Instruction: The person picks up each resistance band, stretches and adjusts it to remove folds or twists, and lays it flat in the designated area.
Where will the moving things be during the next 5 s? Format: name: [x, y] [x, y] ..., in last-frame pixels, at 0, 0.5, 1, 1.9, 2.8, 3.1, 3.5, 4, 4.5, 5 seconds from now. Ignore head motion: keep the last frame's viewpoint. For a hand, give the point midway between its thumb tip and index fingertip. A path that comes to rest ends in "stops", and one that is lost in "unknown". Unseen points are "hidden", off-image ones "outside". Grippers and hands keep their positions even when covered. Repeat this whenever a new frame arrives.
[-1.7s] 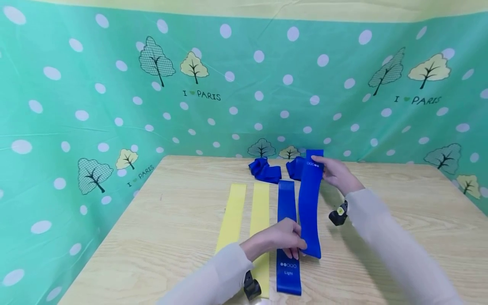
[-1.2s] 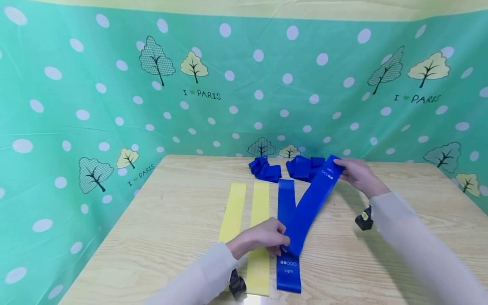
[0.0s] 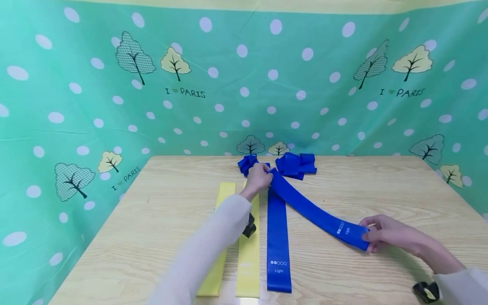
blue resistance band: [314, 215] [306, 221] [306, 222] [307, 229] stops
left hand: [269, 176] [286, 166] [292, 174] [284, 182] [269, 181] [267, 182] [269, 180] [275, 177] [283, 168] [284, 173]
right hand: [362, 236] [330, 267] [322, 279] [323, 290] [326, 278] [318, 258] [313, 211] [300, 176] [297, 164] [290, 175]

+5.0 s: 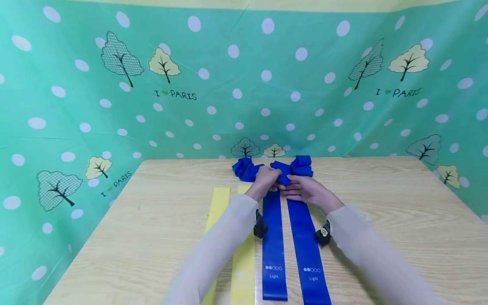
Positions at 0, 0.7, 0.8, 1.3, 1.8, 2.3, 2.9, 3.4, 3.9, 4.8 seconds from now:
blue resistance band: [283, 174] [289, 184] [289, 184] [293, 191] [295, 204] [294, 207] [297, 206] [301, 208] [299, 204] [296, 200]
left hand: [279, 176] [280, 200] [281, 202] [281, 221] [279, 248] [267, 255] [259, 243] [251, 221] [243, 212] [237, 196]
right hand: [285, 178] [288, 166] [292, 165] [297, 163] [303, 160] [312, 157] [329, 167] [341, 176] [348, 181] [350, 201]

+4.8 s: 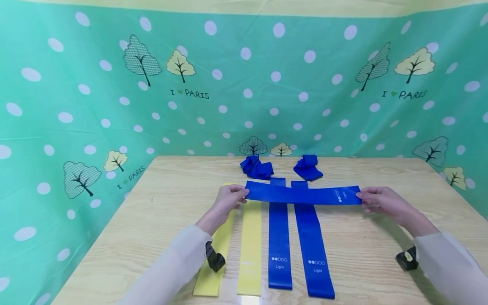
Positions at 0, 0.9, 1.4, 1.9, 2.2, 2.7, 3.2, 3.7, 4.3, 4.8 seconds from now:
blue resistance band: [303, 196] [323, 210] [331, 214] [335, 224] [336, 225] [337, 225] [346, 217] stops
left hand: [245, 191] [281, 164] [310, 165] [325, 174] [323, 181] [314, 183] [309, 183] [302, 182] [292, 183] [295, 182]
right hand: [355, 199] [363, 251] [358, 281] [362, 289] [361, 291] [364, 292] [363, 284] [339, 246] [321, 235] [319, 225]

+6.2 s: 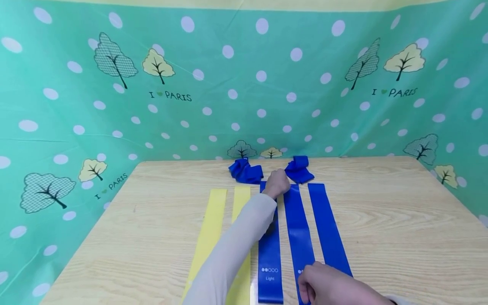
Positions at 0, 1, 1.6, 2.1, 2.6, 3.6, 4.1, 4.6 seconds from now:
left hand: [283, 183] [285, 182] [288, 175] [294, 174] [289, 165] [298, 159] [303, 172] [303, 183]

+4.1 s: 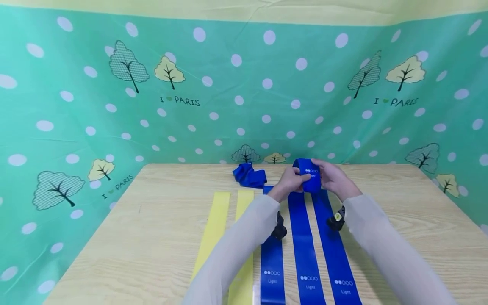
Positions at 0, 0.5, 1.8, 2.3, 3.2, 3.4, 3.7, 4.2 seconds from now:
blue resistance band: [308, 175] [308, 178] [311, 201] [309, 205] [315, 194] [315, 188] [315, 171] [326, 183]
left hand: [306, 177] [306, 187] [309, 239] [306, 251] [300, 242] [305, 237] [309, 219] [304, 236]
right hand: [308, 161] [309, 158] [322, 152] [322, 152] [325, 123] [324, 114] [325, 97] [338, 108]

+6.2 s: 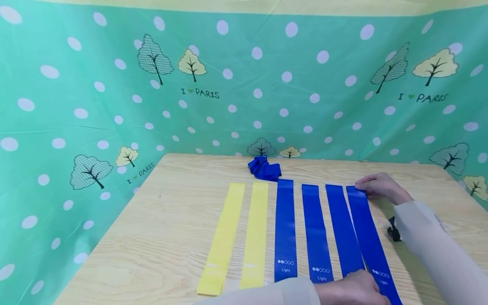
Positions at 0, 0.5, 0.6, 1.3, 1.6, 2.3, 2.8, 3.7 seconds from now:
blue resistance band: [371, 239] [367, 239] [361, 251] stops
crumpled blue resistance band: [264, 169] [264, 169] [264, 169] [264, 169] [264, 169] [258, 167] [263, 169] [266, 158]
right hand: [356, 186] [355, 184] [354, 182] [300, 169] [283, 169] [266, 171] [284, 162] [279, 156]

